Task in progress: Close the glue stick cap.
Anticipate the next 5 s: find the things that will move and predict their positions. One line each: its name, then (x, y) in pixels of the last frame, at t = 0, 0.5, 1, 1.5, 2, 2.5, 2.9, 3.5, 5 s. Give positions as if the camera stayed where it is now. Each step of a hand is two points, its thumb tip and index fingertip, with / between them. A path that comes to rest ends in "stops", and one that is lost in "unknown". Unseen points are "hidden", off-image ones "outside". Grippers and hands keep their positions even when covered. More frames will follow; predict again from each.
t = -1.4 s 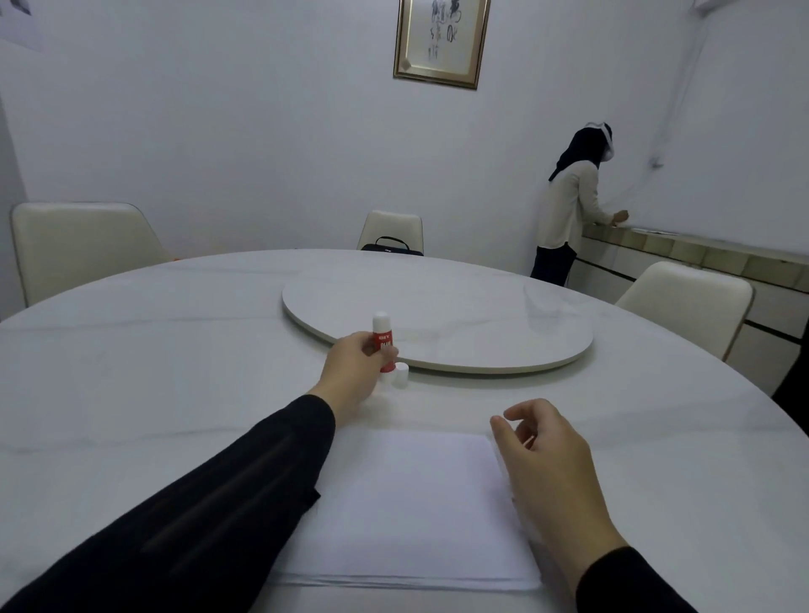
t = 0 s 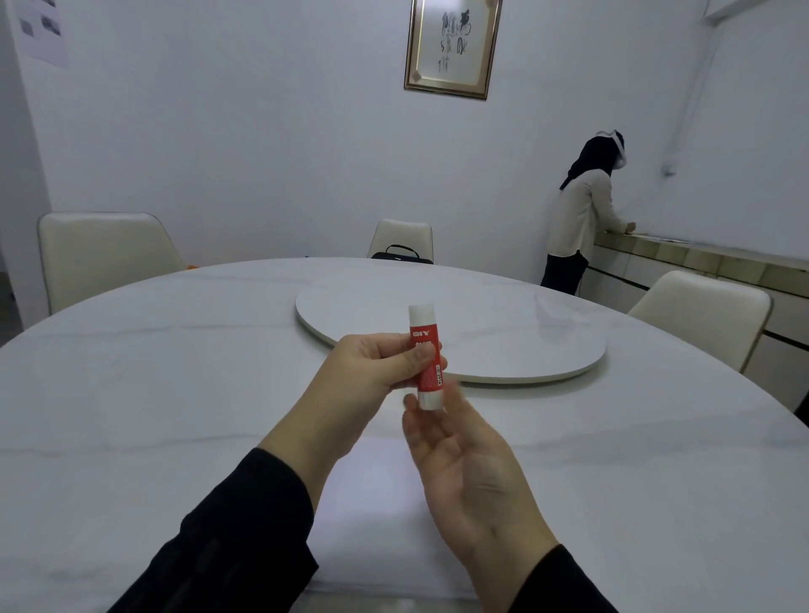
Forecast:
red and white glue stick: (427, 359) (423, 362) (391, 357) (393, 365) (411, 404) (414, 413) (423, 416) (411, 411) (408, 399)
small white glue stick cap: (413, 383) (413, 383) (413, 383) (416, 367) (419, 344) (415, 368) (426, 370) (409, 364) (412, 367)
left hand: (431, 344)/(447, 347) (431, 350)/(445, 355) (394, 342)/(409, 347) (396, 352)/(413, 358) (415, 391)/(430, 395) (419, 397)/(436, 406) (428, 399)/(443, 405) (411, 396)/(434, 406) (363, 405)/(368, 403)
right hand: (437, 381)/(419, 377) (440, 381)/(414, 384) (452, 347)/(458, 332) (428, 392)/(412, 378) (417, 341)/(410, 324) (417, 362)/(413, 350) (412, 353)/(419, 354) (407, 478)/(409, 340) (401, 390)/(400, 379)

